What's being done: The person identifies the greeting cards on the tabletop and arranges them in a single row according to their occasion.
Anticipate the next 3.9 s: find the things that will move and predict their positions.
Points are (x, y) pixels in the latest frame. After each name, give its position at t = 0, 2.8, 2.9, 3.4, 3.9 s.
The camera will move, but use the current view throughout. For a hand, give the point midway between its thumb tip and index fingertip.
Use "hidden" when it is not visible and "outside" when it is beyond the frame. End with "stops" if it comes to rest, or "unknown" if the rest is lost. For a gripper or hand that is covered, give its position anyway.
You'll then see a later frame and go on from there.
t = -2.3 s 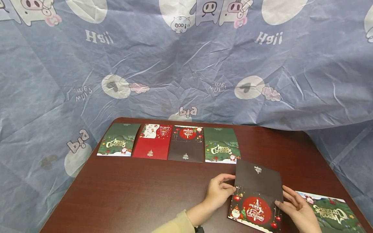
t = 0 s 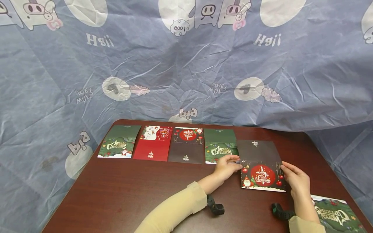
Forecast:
dark Christmas card with red circle: (261, 164) (260, 151) stops
left hand: (246, 162) (252, 170) (252, 170) (254, 171) (261, 178)

